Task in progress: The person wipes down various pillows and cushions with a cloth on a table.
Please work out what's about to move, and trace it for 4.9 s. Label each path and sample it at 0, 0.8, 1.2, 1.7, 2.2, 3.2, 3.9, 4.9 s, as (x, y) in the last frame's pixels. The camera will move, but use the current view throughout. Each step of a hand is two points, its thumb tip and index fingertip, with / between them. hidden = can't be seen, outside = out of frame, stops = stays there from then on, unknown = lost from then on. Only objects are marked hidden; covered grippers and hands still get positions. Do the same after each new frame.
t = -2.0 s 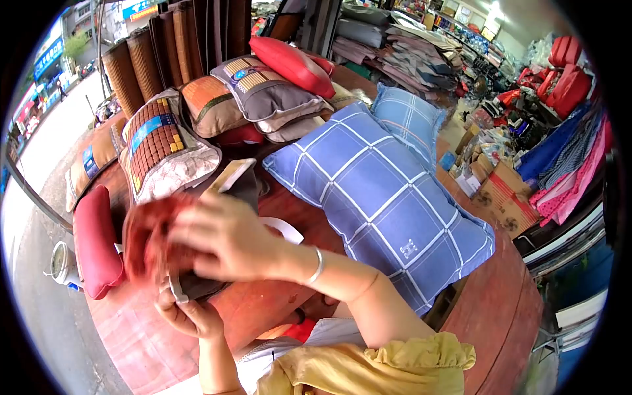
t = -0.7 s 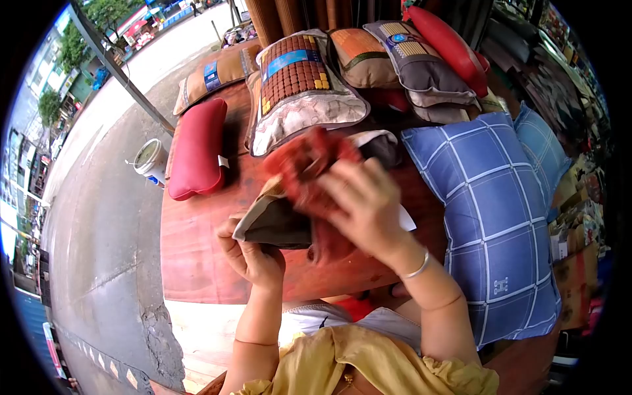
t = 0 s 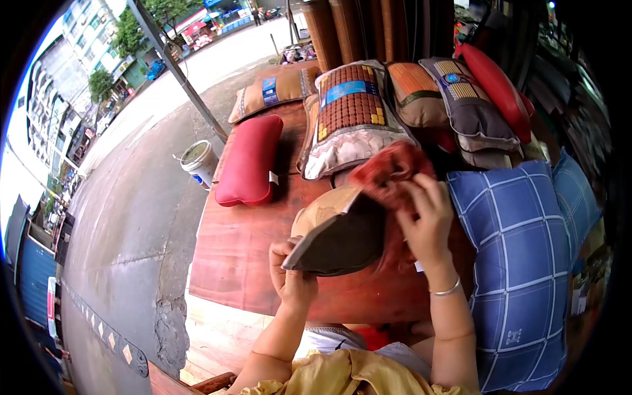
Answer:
red fuzzy cloth: (393, 183) (399, 180) (396, 183) (362, 278) (276, 277) (396, 196) (447, 195) (433, 259)
grey pillow with bamboo strips and tan back: (336, 232) (338, 236) (332, 244) (303, 267) (264, 306) (321, 266) (335, 266) (269, 164)
left hand: (292, 259)/(292, 254) (299, 273)/(299, 272) (274, 281)/(277, 277) (233, 289)/(235, 275) (210, 289)/(211, 283) (239, 285)/(267, 277) (288, 295)/(297, 277) (258, 168)/(234, 149)
right hand: (400, 205)/(405, 182) (404, 211)/(404, 189) (400, 217)/(405, 198) (353, 234)/(348, 223) (297, 300)/(287, 285) (399, 221)/(396, 198) (448, 207)/(458, 185) (438, 253)/(447, 238)

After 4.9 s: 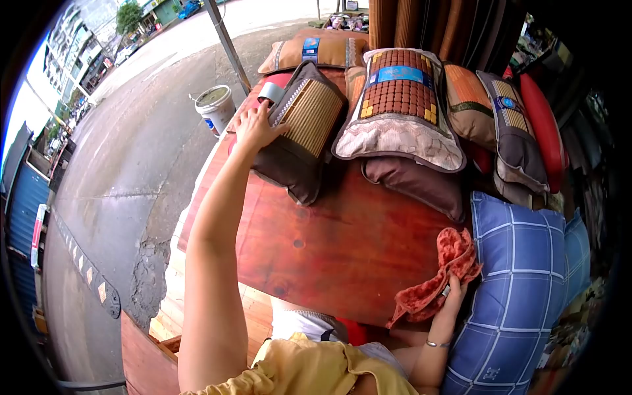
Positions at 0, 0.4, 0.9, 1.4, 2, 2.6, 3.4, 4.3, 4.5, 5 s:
red fuzzy cloth: (442, 276) (438, 276) (440, 276) (443, 280) (441, 283) (444, 287) (438, 287) (439, 289) (440, 298) (462, 295)
grey pillow with bamboo strips and tan back: (299, 128) (303, 132) (231, 99) (289, 145) (286, 143) (272, 113) (269, 101) (276, 114) stops
pale pillow with brown bamboo tiles and blue label: (400, 102) (400, 102) (400, 102) (400, 102) (400, 102) (400, 102) (400, 102) (400, 102) (403, 101) (364, 195)
left hand: (286, 130)/(264, 102) (293, 124)/(287, 115) (197, 107)/(204, 100) (270, 130)/(261, 120) (262, 207)/(240, 197) (252, 115)/(264, 108) (233, 120)/(245, 113) (403, 136)/(415, 159) (410, 137)/(407, 142) (335, 280)/(335, 278)
right hand: (450, 273)/(460, 260) (447, 274)/(457, 262) (451, 271)/(458, 260) (454, 278)/(459, 267) (454, 280)/(458, 271) (457, 286)/(463, 276) (449, 285)/(455, 275) (449, 287)/(454, 276) (455, 297)/(458, 287) (470, 296)/(475, 285)

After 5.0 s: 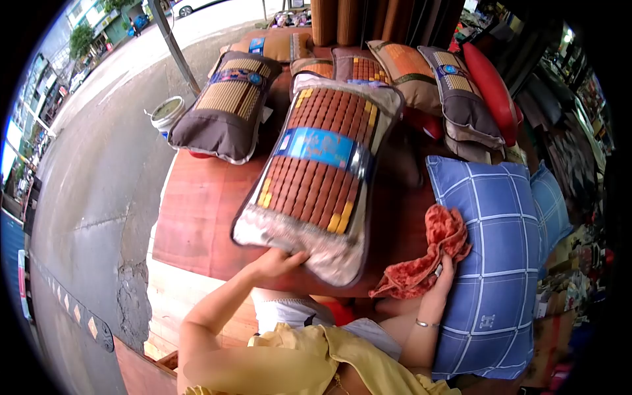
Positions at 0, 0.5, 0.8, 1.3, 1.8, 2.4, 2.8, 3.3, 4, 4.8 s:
red fuzzy cloth: (434, 252) (417, 206) (297, 217) (325, 216) (344, 212) (400, 215) (354, 211) (331, 219) (324, 224) (311, 229)
pale pillow with brown bamboo tiles and blue label: (318, 173) (280, 237) (295, 238) (327, 231) (332, 227) (336, 224) (333, 226) (331, 226) (330, 228) (326, 227)
left hand: (305, 258)/(305, 257) (204, 263)/(206, 255) (230, 233)/(218, 220) (271, 210)/(257, 194) (298, 219)/(295, 196) (285, 221)/(279, 199) (279, 228)/(279, 204) (278, 225)/(277, 205) (271, 225)/(267, 206) (268, 228)/(257, 210)
right hand: (442, 251)/(446, 240) (417, 218)/(424, 193) (305, 236)/(300, 211) (317, 253)/(311, 225) (330, 248)/(330, 218) (390, 215)/(395, 194) (327, 224)/(327, 197) (299, 250)/(295, 221) (296, 248)/(294, 220) (275, 251)/(270, 225)

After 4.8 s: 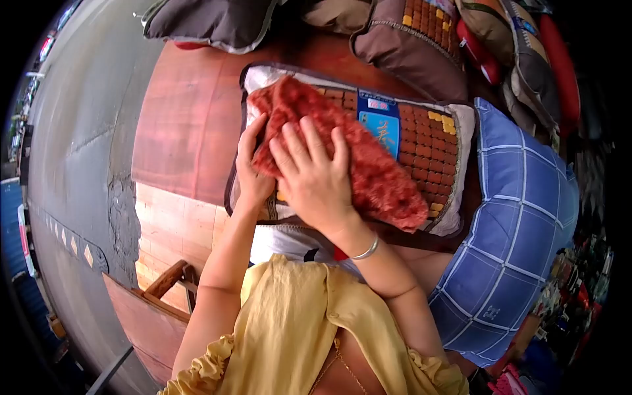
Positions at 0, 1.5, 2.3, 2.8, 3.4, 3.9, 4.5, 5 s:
red fuzzy cloth: (336, 153) (383, 146) (383, 137) (323, 133) (280, 181) (359, 154) (287, 140) (430, 148)
pale pillow with brown bamboo tiles and blue label: (354, 150) (403, 157) (372, 153) (375, 160) (373, 153) (370, 149) (374, 153) (375, 152)
left hand: (273, 142)/(261, 116) (328, 156)/(324, 114) (409, 152)/(408, 100) (331, 158)/(331, 116) (293, 219)/(275, 172) (374, 220)/(408, 176) (301, 182)/(279, 124) (429, 196)/(458, 154)
right hand: (282, 177)/(279, 141) (315, 159)/(321, 130) (446, 164)/(464, 144) (437, 162)/(450, 142) (439, 164)/(452, 144) (454, 153)/(465, 135) (456, 154)/(466, 137) (455, 160)/(466, 142)

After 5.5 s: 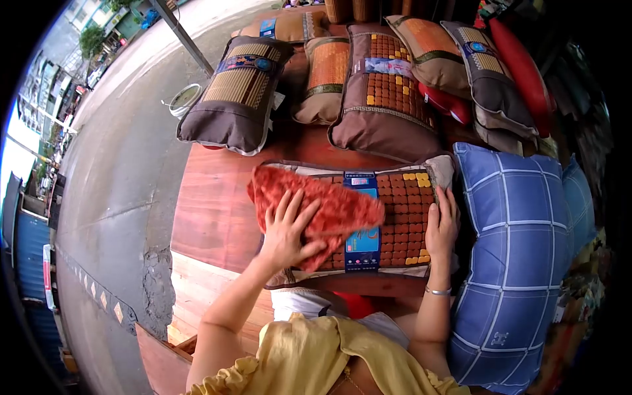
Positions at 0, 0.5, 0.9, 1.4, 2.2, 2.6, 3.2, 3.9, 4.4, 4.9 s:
red fuzzy cloth: (311, 210) (381, 213) (300, 185) (292, 239) (341, 212) (281, 237) (404, 219) (280, 233) (275, 238) (326, 212)
left hand: (323, 245)/(317, 202) (390, 260)/(409, 222) (312, 200)/(304, 171) (316, 286)/(304, 251) (330, 229)/(344, 195) (298, 280)/(293, 252) (404, 263)/(426, 216) (310, 273)/(291, 232) (289, 231)/(265, 211) (368, 216)/(358, 201)

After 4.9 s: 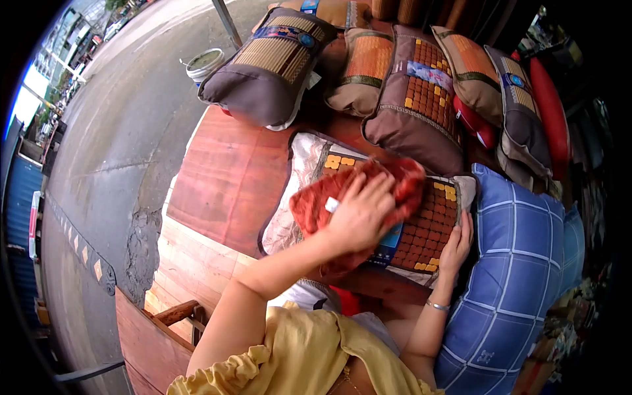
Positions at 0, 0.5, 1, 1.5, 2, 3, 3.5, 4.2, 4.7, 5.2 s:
red fuzzy cloth: (351, 205) (321, 196) (295, 179) (358, 204) (300, 182) (295, 176) (347, 209) (306, 223) (316, 202) (347, 224)
pale pillow with brown bamboo tiles and blue label: (375, 215) (379, 216) (380, 212) (373, 214) (381, 216) (381, 215) (382, 215) (384, 209) (388, 199) (371, 222)
left hand: (392, 218)/(385, 200) (354, 197)/(356, 179) (311, 161)/(307, 148) (387, 236)/(388, 217) (316, 191)/(319, 170) (317, 186)/(310, 164) (352, 244)/(353, 235) (314, 249)/(326, 227) (318, 227)/(340, 211) (361, 245)/(386, 229)
right hand: (458, 227)/(462, 211) (457, 227)/(462, 211) (459, 226)/(463, 210) (457, 227)/(462, 210) (457, 227)/(463, 210) (457, 228)/(463, 211) (458, 227)/(462, 211) (457, 229)/(463, 212) (451, 190)/(458, 180) (432, 210)/(433, 202)

